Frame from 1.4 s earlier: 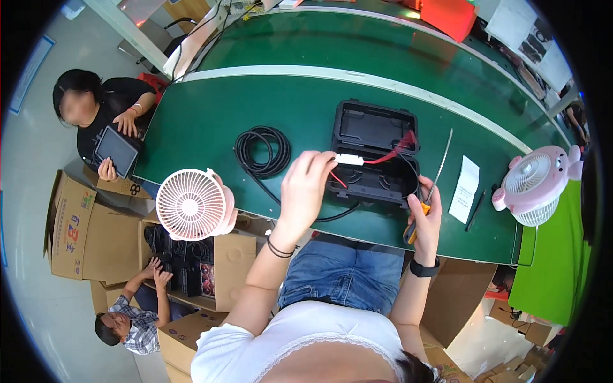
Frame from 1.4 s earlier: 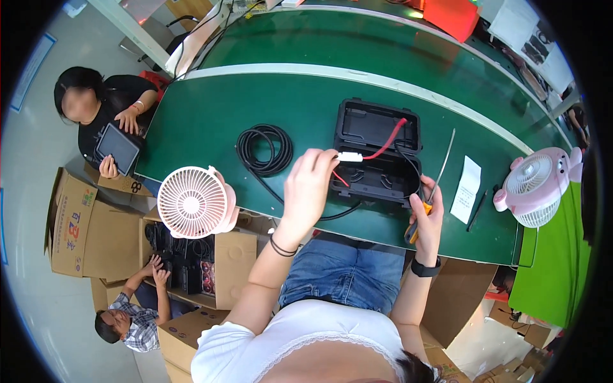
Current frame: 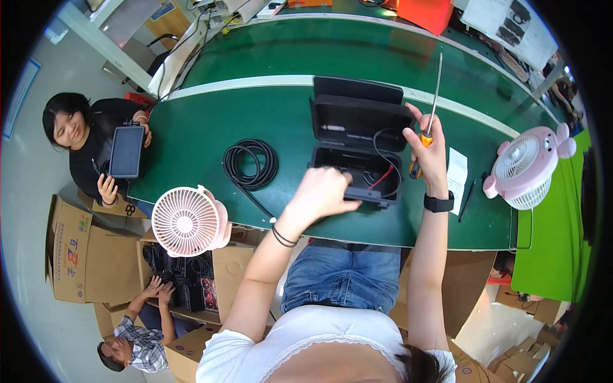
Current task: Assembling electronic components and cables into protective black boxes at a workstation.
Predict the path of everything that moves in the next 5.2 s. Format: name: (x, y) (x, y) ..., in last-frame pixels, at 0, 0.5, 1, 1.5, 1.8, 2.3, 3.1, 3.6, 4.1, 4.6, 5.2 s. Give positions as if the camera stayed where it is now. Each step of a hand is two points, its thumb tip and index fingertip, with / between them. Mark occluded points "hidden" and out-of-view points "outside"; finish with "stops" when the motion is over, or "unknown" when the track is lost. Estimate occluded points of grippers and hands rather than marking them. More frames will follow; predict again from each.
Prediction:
black box with solar panel lid: (357, 144) (358, 144) (357, 145) (351, 152) (343, 159) (342, 159) (337, 154) (338, 153) (334, 141) (333, 140) (330, 133)
orange-handled screwdriver: (426, 136) (428, 144) (426, 158) (419, 170) (404, 184) (402, 185) (394, 180) (399, 170) (393, 152) (391, 156) (400, 151)
left hand: (355, 204)/(345, 182) (389, 208)/(403, 180) (395, 189)/(386, 179) (334, 184)/(301, 159) (330, 186)/(294, 163) (308, 172)/(299, 154) (315, 163)/(288, 132) (312, 159)/(282, 131) (312, 147)/(284, 126) (340, 175)/(346, 176) (342, 135)/(341, 113)
right hand: (405, 129)/(422, 130) (407, 138)/(424, 140) (404, 150)/(421, 153) (391, 181)/(413, 165) (368, 199)/(394, 165) (371, 192)/(389, 163) (368, 179)/(382, 162) (375, 162)/(377, 149) (370, 147)/(382, 125) (368, 149)/(381, 128) (392, 144)/(397, 136)

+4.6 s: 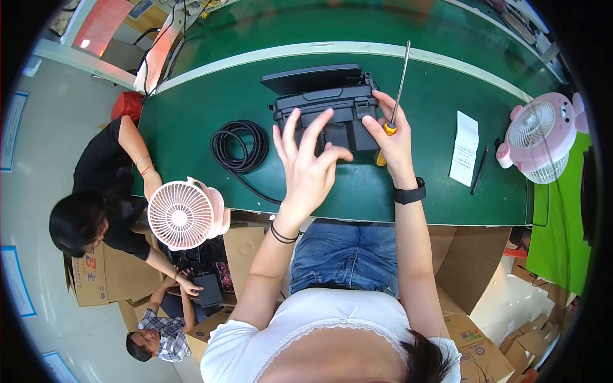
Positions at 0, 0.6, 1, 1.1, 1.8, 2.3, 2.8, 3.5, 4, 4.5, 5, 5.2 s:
black box with solar panel lid: (323, 112) (319, 105) (307, 103) (307, 103) (306, 103) (306, 105) (308, 100) (313, 127) (336, 162) (338, 158) (338, 160) (344, 166)
orange-handled screwdriver: (391, 124) (401, 118) (374, 165) (361, 156) (349, 142) (352, 159) (340, 158) (431, 181) (417, 167) (419, 165) (419, 163) (437, 170)
left hand: (334, 150)/(339, 151) (333, 105)/(329, 82) (288, 86)/(292, 84) (286, 86)/(290, 85) (292, 96)/(294, 86) (295, 102)/(296, 89) (293, 101)/(293, 88) (286, 142)/(286, 120) (328, 217)/(325, 219) (322, 214)/(282, 162) (320, 206)/(305, 185) (337, 218)/(321, 200)
right hand: (364, 118)/(376, 93) (391, 110)/(397, 101) (382, 173)/(377, 151) (375, 173)/(365, 146) (373, 172)/(357, 140) (375, 185)/(360, 154) (361, 192)/(350, 154) (403, 179)/(402, 167) (401, 153)/(399, 141) (406, 149)/(402, 139) (408, 146)/(406, 134) (430, 155)/(434, 127)

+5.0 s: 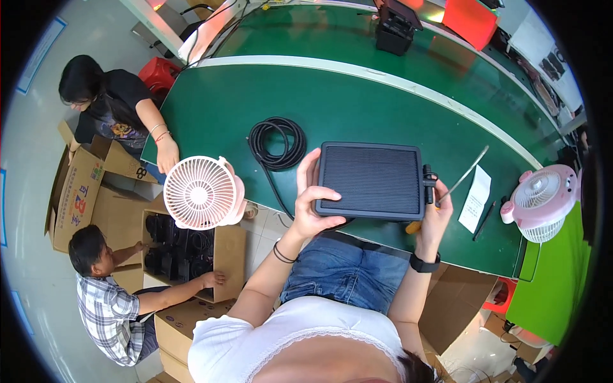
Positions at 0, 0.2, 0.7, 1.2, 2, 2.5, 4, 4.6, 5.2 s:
black box with solar panel lid: (372, 182) (379, 188) (383, 194) (381, 196) (318, 159) (251, 76) stops
orange-handled screwdriver: (438, 202) (455, 211) (448, 200) (463, 218) (446, 200) (436, 202) (427, 200) (421, 205) (424, 200)
black box with solar panel lid: (396, 28) (396, 28) (396, 28) (396, 28) (396, 28) (396, 28) (396, 28) (361, 5) (383, 34)
left hand: (347, 220)/(339, 197) (358, 234)/(350, 214) (366, 247)/(323, 165) (370, 236)/(341, 192) (328, 198)/(258, 167) (267, 95)/(208, 96) (343, 131)/(344, 118) (349, 29)/(342, 19) (347, 43)/(338, 49)
right hand: (431, 185)/(432, 174) (452, 196)/(460, 174) (422, 198)/(438, 167) (483, 183)/(465, 200) (456, 185)/(444, 191) (446, 186)/(435, 192) (430, 185)/(422, 191) (420, 193)/(412, 199) (423, 185)/(416, 189)

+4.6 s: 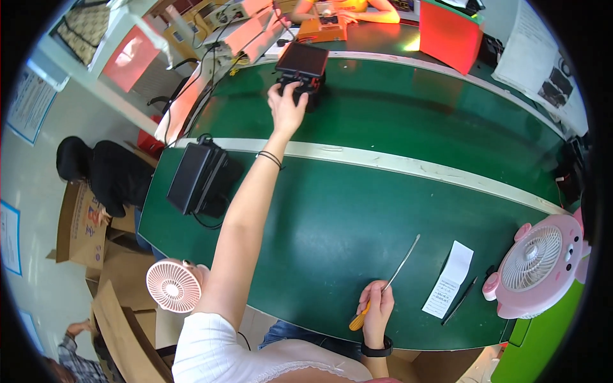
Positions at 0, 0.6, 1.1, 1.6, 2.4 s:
orange-handled screwdriver: (378, 295) (381, 290) (370, 319) (396, 308) (422, 254)
black box with solar panel lid: (302, 73) (230, 209) (269, 355) (278, 346) (337, 313)
left hand: (305, 96)/(297, 85) (278, 139)/(272, 146) (319, 306)/(302, 295) (351, 328)/(348, 305) (326, 374)/(339, 375)
right hand: (378, 283)/(369, 289) (381, 275)/(373, 279) (337, 316)/(387, 277) (354, 306)/(407, 271) (403, 249)/(418, 229)

